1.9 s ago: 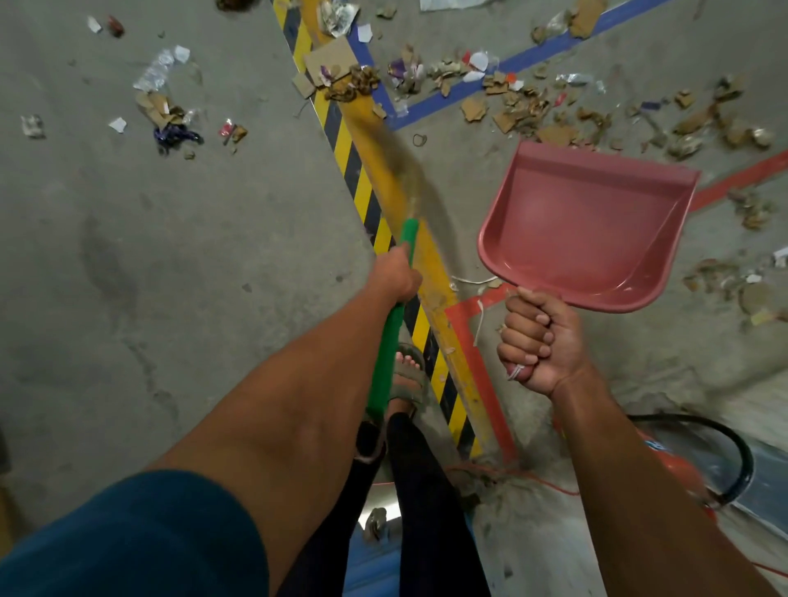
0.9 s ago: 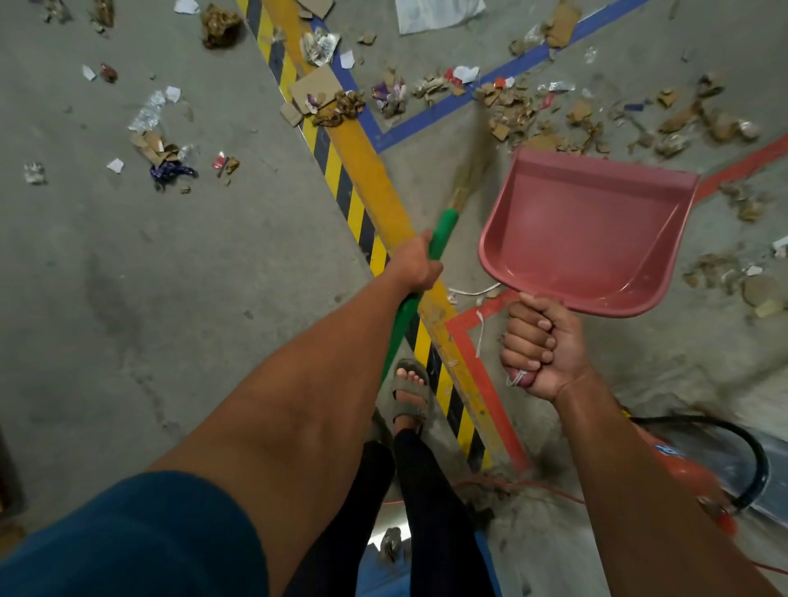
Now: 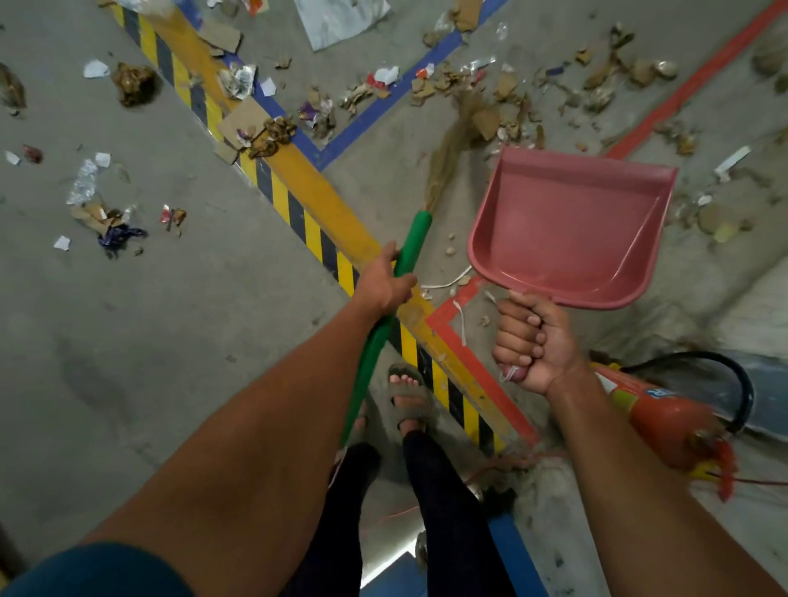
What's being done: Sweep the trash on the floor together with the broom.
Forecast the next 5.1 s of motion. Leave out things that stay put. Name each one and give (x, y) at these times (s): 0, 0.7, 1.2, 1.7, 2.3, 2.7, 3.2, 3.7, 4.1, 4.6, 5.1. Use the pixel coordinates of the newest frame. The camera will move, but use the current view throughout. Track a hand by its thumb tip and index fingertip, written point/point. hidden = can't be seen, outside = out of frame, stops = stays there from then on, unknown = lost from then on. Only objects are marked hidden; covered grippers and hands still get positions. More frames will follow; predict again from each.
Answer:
grass broom with green handle: (414, 240) (359, 308) (380, 270) (359, 335) (353, 356) (345, 295) (420, 446) (422, 421) (443, 456) (430, 484) (429, 448)
pink plastic dustpan: (570, 229) (559, 296) (589, 343) (590, 405) (580, 491) (583, 524) (615, 583) outside outside outside outside
pile of cardboard scraps: (492, 108) (493, 124) stops
left hand: (408, 279)/(391, 246) (335, 311)/(355, 301) (348, 289)/(363, 260) (324, 339)/(343, 329) (318, 362)/(338, 341) (327, 325)/(327, 300) (384, 454)/(406, 432) (381, 442)/(402, 411) (405, 472)/(424, 450) (386, 487)/(417, 468) (389, 470)/(407, 442)
right hand: (503, 298)/(532, 321) (476, 328)/(492, 359) (495, 357)/(504, 391) (495, 410)/(504, 445) (484, 483)/(490, 526) (490, 513)/(496, 558) (515, 551)/outside outside outside outside outside

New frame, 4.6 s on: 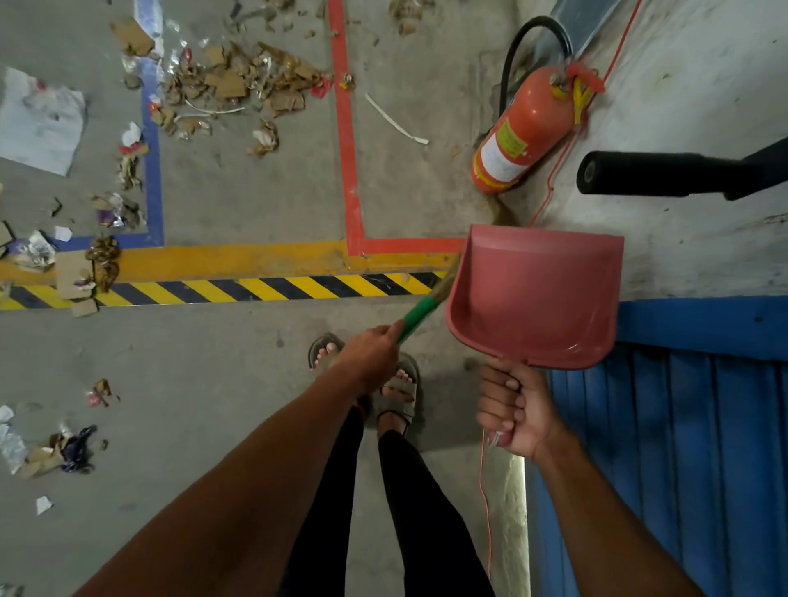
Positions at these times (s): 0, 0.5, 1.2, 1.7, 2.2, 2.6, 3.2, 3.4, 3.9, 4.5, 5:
grass broom with green handle: (420, 313) (388, 289) (382, 286) (388, 274) (399, 243) (326, 195) (235, 143) (268, 132) (296, 95) (351, 90) (272, 48)
pink plastic dustpan: (537, 297) (534, 290) (540, 289) (524, 279) (500, 243) (468, 191) (390, 117) (375, 89) (398, 31) (406, 2) outside
pile of cardboard scraps: (238, 82) (238, 82) (238, 82) (238, 82) (238, 82) (238, 82) (228, 76) (225, 66) stops
left hand: (392, 348)/(401, 315) (378, 334)/(373, 305) (379, 322)/(372, 302) (382, 309)/(378, 287) (386, 269)/(388, 256) (322, 232)/(319, 216) (240, 177)/(235, 167) (261, 175)/(257, 149) (293, 128)/(289, 114) (337, 114)/(342, 103) (273, 84)/(264, 66)
right hand: (485, 367)/(513, 385) (478, 358)/(505, 377) (484, 356)/(513, 375) (474, 349)/(501, 366) (454, 314)/(480, 330) (424, 263)/(449, 277) (351, 191)/(381, 208) (332, 163)/(361, 182) (357, 100)/(384, 117) (369, 68)/(393, 80) (340, 47)/(364, 50)

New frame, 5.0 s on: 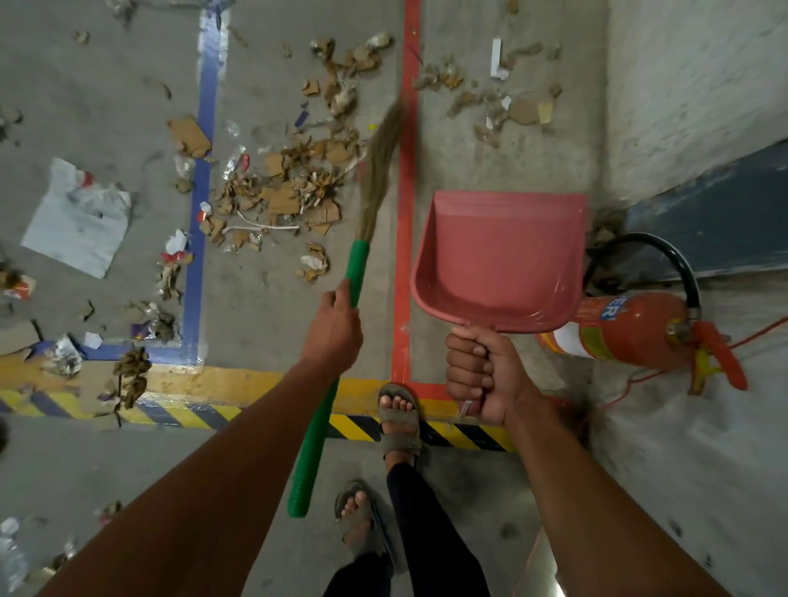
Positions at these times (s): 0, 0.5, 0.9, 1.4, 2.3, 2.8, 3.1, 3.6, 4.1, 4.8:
grass broom with green handle: (356, 265) (281, 269) (364, 281) (288, 250) (252, 316) (215, 340) (221, 351) (176, 380) (191, 465) outside
pink plastic dustpan: (501, 262) (459, 269) (449, 269) (461, 271) (388, 289) (366, 319) (342, 334) (317, 361) (255, 409) (104, 533)
pile of cardboard scraps: (283, 187) (261, 194) (252, 183) (256, 172) (240, 153) stops
left hand: (353, 309)/(344, 280) (289, 303)/(277, 286) (353, 324)/(348, 291) (299, 292)/(282, 262) (246, 361)/(236, 331) (217, 376)/(207, 360) (220, 393)/(204, 356) (182, 416)/(172, 395) (178, 503)/(182, 467) outside
right hand: (450, 335)/(479, 352) (423, 348)/(452, 361) (414, 350)/(442, 363) (425, 353)/(454, 366) (367, 379)/(401, 388) (353, 407)/(386, 413) (333, 423)/(364, 436) (317, 445)/(347, 458) (269, 501)/(305, 500) outside

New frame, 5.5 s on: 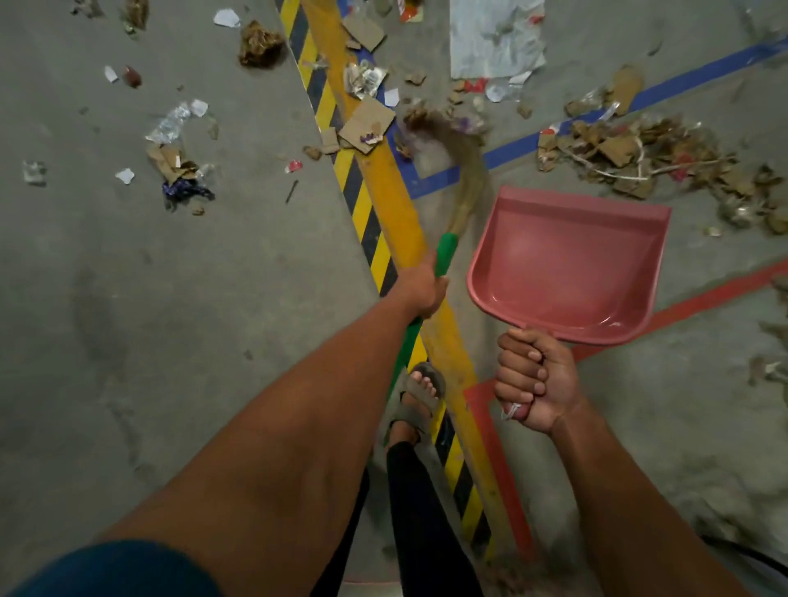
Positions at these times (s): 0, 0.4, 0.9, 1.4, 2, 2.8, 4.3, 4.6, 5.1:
grass broom with green handle: (445, 252) (390, 245) (397, 271) (422, 247) (432, 243) (198, 357) (197, 239) (149, 228) (97, 253)
pink plastic dustpan: (569, 266) (605, 235) (589, 256) (608, 236) (561, 255) (373, 266) (194, 138) (175, 113) (135, 127)
square cardboard piece: (367, 124) (367, 124) (367, 124) (367, 124) (442, 102) (481, 90) stops
dark blue wrapper: (186, 192) (186, 192) (186, 192) (186, 192) (186, 192) (186, 192) (276, 86) (343, 36) (343, 36)
left hand: (442, 277)/(428, 250) (393, 289)/(372, 255) (401, 292)/(384, 279) (414, 286)/(408, 246) (420, 270)/(417, 240) (227, 356)/(218, 361) (196, 279)/(194, 247) (149, 282)/(140, 240) (114, 281)/(105, 265)
right hand: (502, 336)/(530, 355) (526, 310)/(556, 332) (522, 328)/(548, 348) (531, 312)/(562, 334) (500, 331)/(531, 349) (343, 354)/(378, 364) (203, 230)/(227, 230) (180, 209)/(210, 208) (143, 216)/(168, 215)

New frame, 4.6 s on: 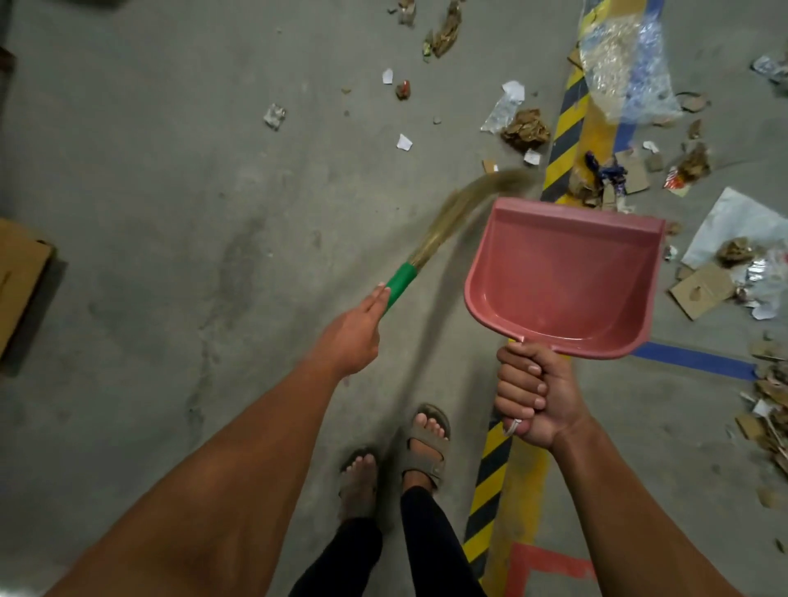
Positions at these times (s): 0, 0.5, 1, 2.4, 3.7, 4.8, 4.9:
grass broom with green handle: (399, 283) (332, 265) (298, 233) (265, 183) (432, 190) (546, 216) (530, 231)
pink plastic dustpan: (566, 278) (501, 248) (404, 193) (377, 173) (573, 161) (776, 295) (771, 302)
crumpled brown paper ball: (526, 131) (526, 131) (526, 131) (526, 131) (582, 143) (698, 155) (698, 155)
left hand: (369, 329)/(383, 286) (332, 299)/(328, 276) (288, 280)/(284, 244) (263, 213)/(261, 199) (405, 229)/(413, 195) (524, 260)/(525, 224) (519, 267)/(511, 244)
right hand: (502, 349)/(532, 370) (448, 316)/(474, 334) (360, 269)/(386, 283) (341, 248)/(367, 261) (504, 226)/(529, 245) (695, 310)/(713, 336) (691, 317)/(711, 342)

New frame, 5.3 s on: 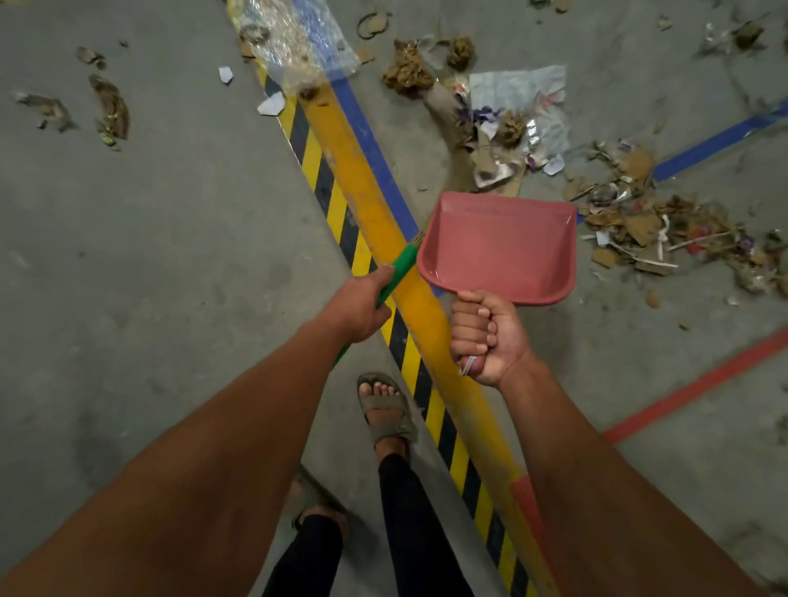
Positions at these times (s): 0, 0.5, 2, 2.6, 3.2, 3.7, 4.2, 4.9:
grass broom with green handle: (403, 263) (347, 292) (441, 273) (496, 321) (398, 292) (409, 251) (206, 269) outside
pink plastic dustpan: (500, 249) (557, 274) (600, 315) (612, 328) (588, 294) (521, 234) (310, 169) (37, 147)
square cardboard piece: (507, 180) (507, 180) (507, 180) (577, 194) (559, 182) stops
dark blue wrapper: (475, 119) (530, 102) hidden hidden hidden hidden hidden hidden
left hand: (383, 309)/(388, 267) (362, 336)/(342, 307) (423, 343)/(428, 287) (473, 365)/(498, 318) (404, 340)/(391, 299) (376, 309)/(399, 260) (225, 313)/(207, 281) (3, 325)/outside
right hand: (455, 300)/(482, 314) (503, 318)/(530, 335) (533, 359)/(562, 382) (544, 370)/(572, 394) (527, 344)/(554, 364) (470, 302)/(501, 316) (290, 254)/(327, 258) (54, 240)/(78, 238)

